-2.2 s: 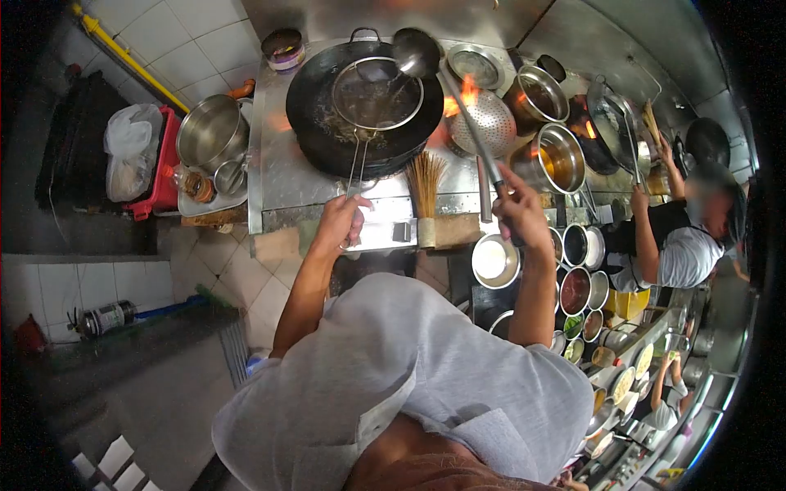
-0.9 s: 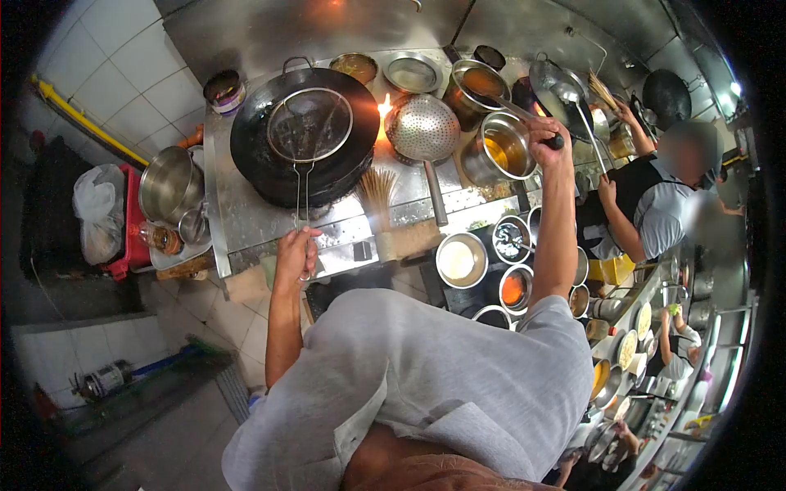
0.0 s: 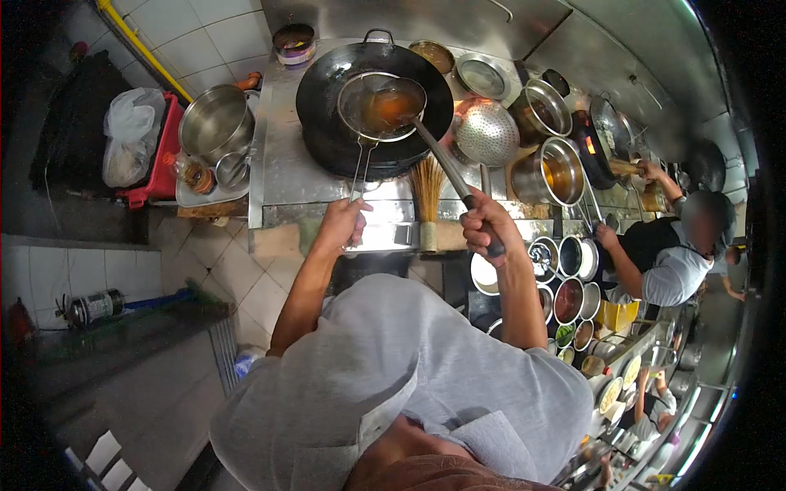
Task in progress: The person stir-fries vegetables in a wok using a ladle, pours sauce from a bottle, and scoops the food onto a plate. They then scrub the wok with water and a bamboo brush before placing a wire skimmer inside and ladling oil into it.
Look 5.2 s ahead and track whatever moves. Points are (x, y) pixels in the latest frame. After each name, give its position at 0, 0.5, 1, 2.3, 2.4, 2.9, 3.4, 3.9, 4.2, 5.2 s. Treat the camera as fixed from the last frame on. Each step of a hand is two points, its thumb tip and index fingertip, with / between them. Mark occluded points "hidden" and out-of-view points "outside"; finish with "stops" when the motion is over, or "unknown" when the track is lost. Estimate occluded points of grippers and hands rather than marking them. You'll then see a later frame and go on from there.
long-handled metal ladle: (427, 139) (536, 106) (568, 136) (513, 132) (479, 134) (464, 113) (575, 129) (562, 130) (577, 135) (440, 144)
wire mesh skimmer: (378, 110) (397, 97) (403, 102) (389, 106) (387, 107) (377, 105) (397, 100) (399, 102) (395, 103) (385, 112)
right hand: (475, 213)/(464, 187) (547, 184)/(545, 156) (573, 154)/(575, 157) (577, 194)/(579, 200) (548, 194)/(551, 202) (497, 213)/(499, 174) (571, 157)/(570, 160) (598, 141)/(599, 147) (610, 150)/(613, 158) (480, 216)/(470, 188)

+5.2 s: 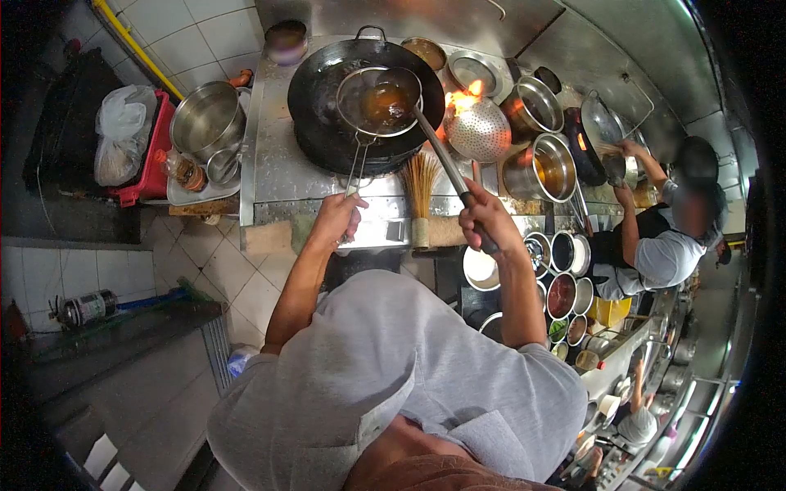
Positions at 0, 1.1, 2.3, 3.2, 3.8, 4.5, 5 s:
long-handled metal ladle: (432, 137) (555, 128) (505, 134) (553, 114) (558, 128) (577, 136) (520, 132)
wire mesh skimmer: (377, 107) (389, 99) (379, 103) (382, 94) (399, 99) (396, 100) (388, 103)
right hand: (472, 209)/(462, 181) (579, 129)/(581, 133) (572, 189)/(574, 196) (550, 166)/(550, 148) (579, 128)/(581, 132) (606, 155)/(609, 160) (587, 190)/(589, 198)

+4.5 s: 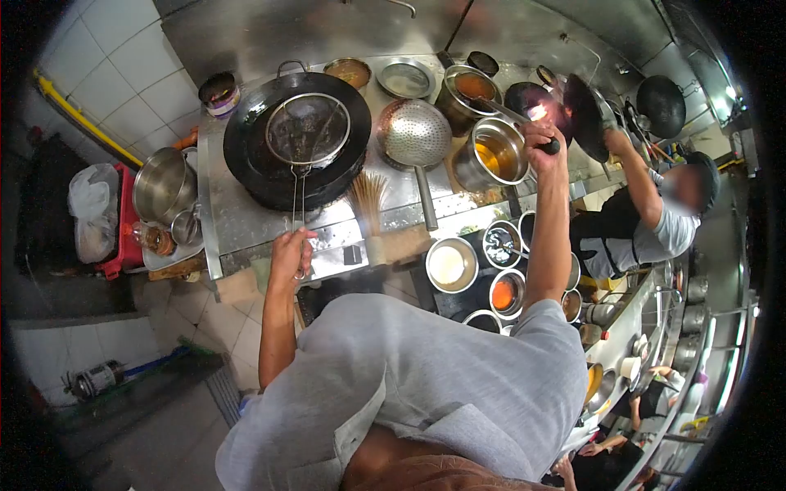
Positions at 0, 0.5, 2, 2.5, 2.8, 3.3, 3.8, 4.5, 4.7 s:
long-handled metal ladle: (504, 112) (427, 129) (488, 109) (489, 110) (499, 111) (423, 130) (334, 151) (489, 106) (491, 110)
wire mesh skimmer: (307, 133) (299, 138) (293, 130) (300, 130) (299, 131) (290, 136) (281, 142) (299, 131) (302, 134)
right hand: (542, 122)/(546, 126) (508, 169)/(512, 178) (509, 108)/(510, 113) (521, 108)/(525, 113) (535, 118)/(539, 122) (495, 164)/(499, 171) (387, 229)/(379, 193) (497, 125)/(496, 131) (498, 110)/(500, 114)

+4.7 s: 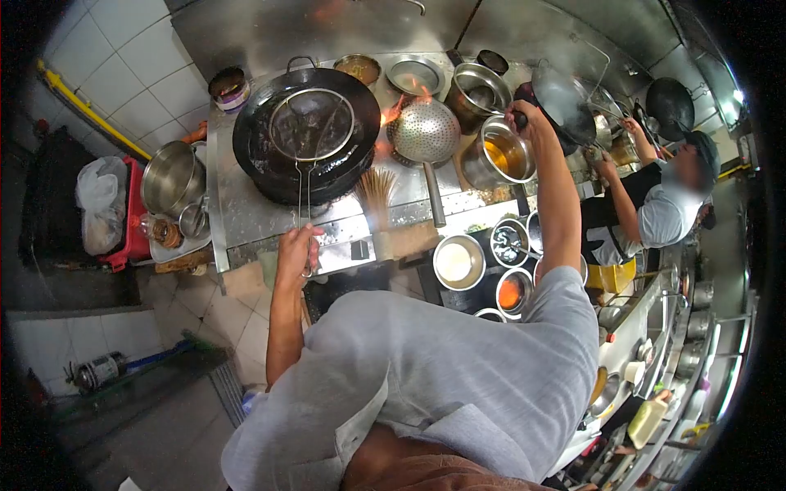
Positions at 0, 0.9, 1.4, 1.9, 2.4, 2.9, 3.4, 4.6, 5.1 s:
long-handled metal ladle: (500, 108) (506, 103) (387, 136) (357, 136) (419, 171) (417, 165) (415, 185) stops
wire mesh skimmer: (311, 128) (309, 126) (311, 127) (304, 129) (332, 107) (471, 77) (482, 85) stops
small metal spoon: (200, 215) (200, 215) (200, 215) (200, 215) (200, 215) hidden hidden hidden (217, 272)
left hand: (310, 225)/(321, 235) (304, 221)/(315, 231) (296, 224)/(307, 234) (285, 229)/(296, 240) (318, 203)/(327, 214) (481, 147)/(483, 154) (496, 167)/(490, 175) (202, 227)/(198, 219) (224, 271)/(218, 261)
right hand: (507, 107)/(509, 111) (548, 116)/(554, 123) (451, 177)/(448, 180) (383, 249)/(385, 203) (404, 261)/(420, 231) (407, 264)/(420, 233) (404, 261)/(411, 240) (351, 329)/(361, 306) (363, 352)/(372, 335)

